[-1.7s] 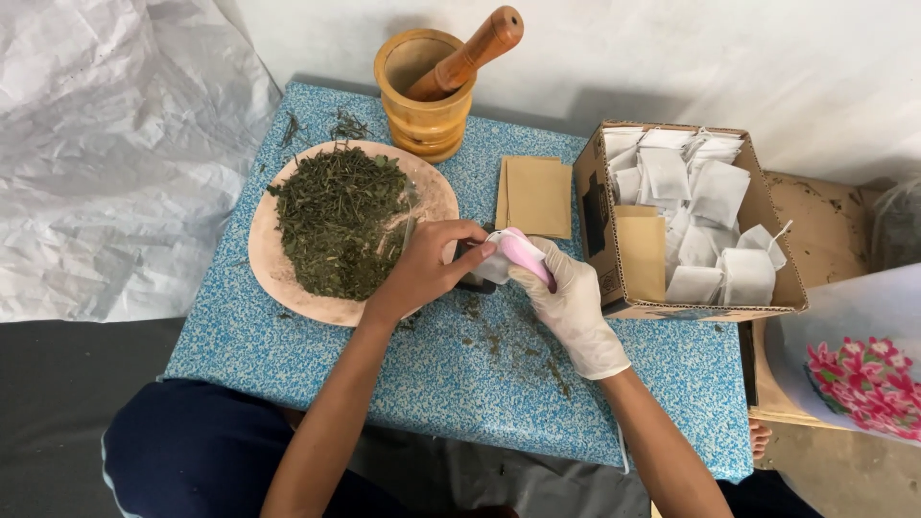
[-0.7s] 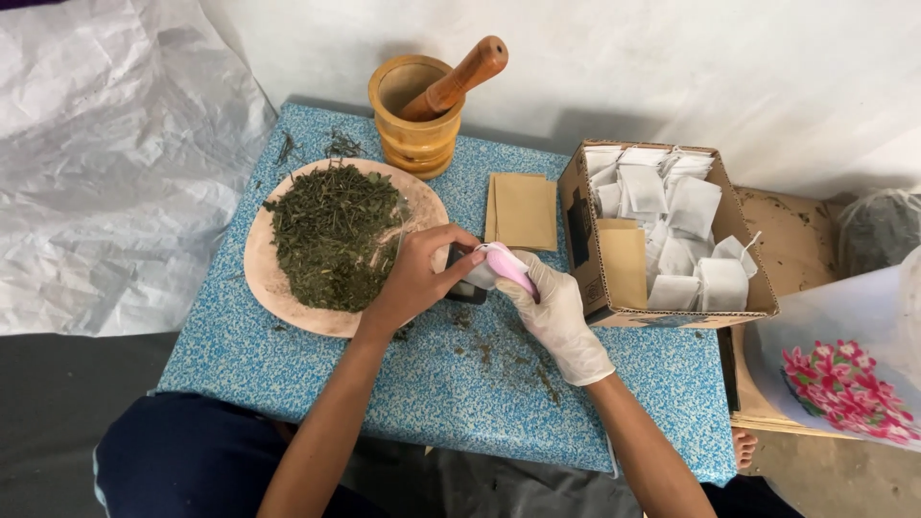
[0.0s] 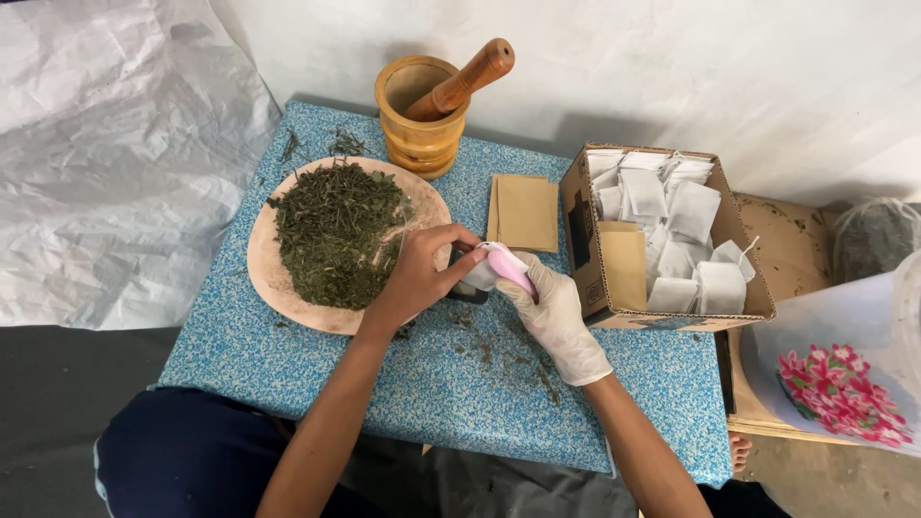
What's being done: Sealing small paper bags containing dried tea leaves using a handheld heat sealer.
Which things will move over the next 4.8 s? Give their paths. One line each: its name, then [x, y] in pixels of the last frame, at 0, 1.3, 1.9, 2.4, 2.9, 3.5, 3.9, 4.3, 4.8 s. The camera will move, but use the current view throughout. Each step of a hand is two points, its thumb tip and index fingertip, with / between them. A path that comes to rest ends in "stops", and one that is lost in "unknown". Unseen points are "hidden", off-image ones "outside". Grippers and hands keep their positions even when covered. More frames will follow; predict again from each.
left hand: [484, 250]/[486, 253] [465, 244]/[461, 253] [480, 254]/[477, 255] [480, 246]/[477, 254] [478, 246]/[477, 250] [483, 253]/[490, 249] stops

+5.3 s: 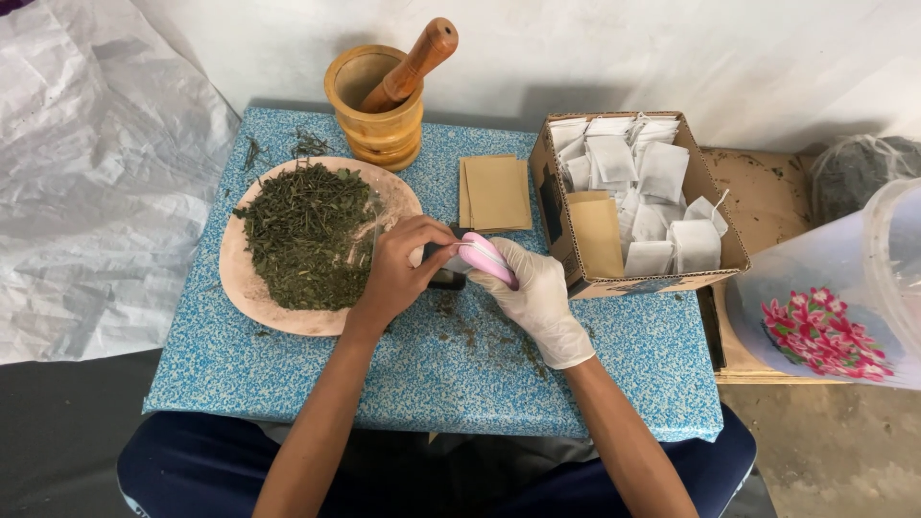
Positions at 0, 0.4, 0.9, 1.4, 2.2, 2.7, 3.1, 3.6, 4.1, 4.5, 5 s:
left hand: [460, 243]/[459, 249] [460, 246]/[459, 249] [462, 244]/[452, 249] [461, 244]/[450, 251] [458, 242]/[449, 249] [456, 241]/[448, 249] [454, 238]/[445, 246] [450, 235]/[442, 243] [446, 234]/[439, 241] stops

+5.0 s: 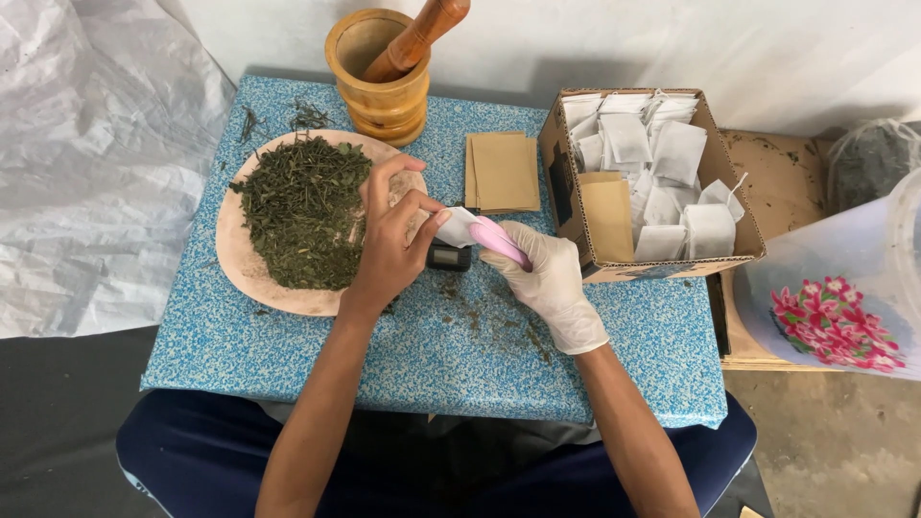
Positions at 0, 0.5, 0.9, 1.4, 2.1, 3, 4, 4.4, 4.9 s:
white paper tea bag: [456, 227] [457, 225] [458, 224] [457, 221] [457, 220] [433, 201] [469, 236] stops
left hand: [450, 209]/[442, 218] [448, 207]/[439, 218] [449, 206]/[440, 215] [443, 203]/[434, 213] [442, 203]/[433, 214] [415, 191]/[413, 197] [459, 216]/[455, 216] [464, 218]/[464, 208] [472, 221]/[472, 226]

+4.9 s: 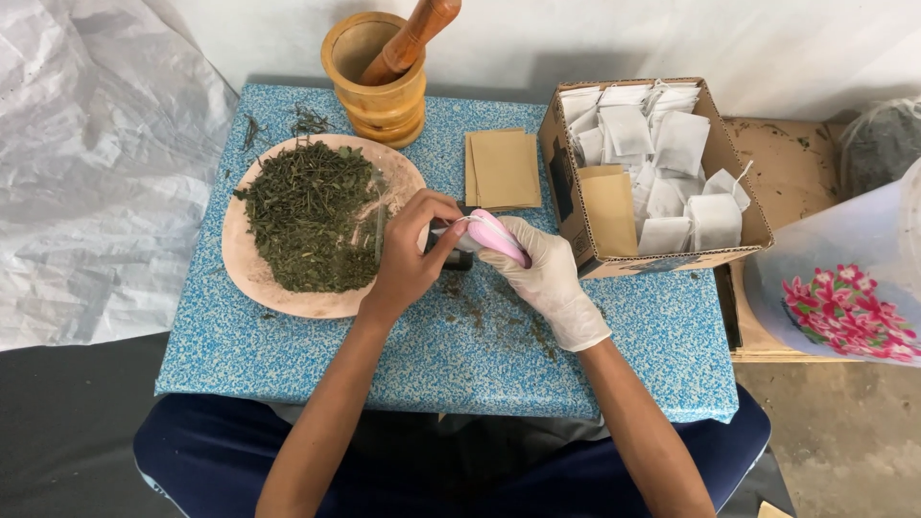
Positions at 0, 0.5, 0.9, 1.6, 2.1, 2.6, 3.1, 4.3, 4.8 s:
left hand: [467, 220]/[467, 225] [467, 221]/[468, 219] [468, 223]/[468, 222] [466, 222]/[468, 219] [469, 222]/[468, 224] [464, 217]/[459, 224] [458, 214]/[453, 221] [453, 213]/[449, 219] [446, 206]/[441, 215]

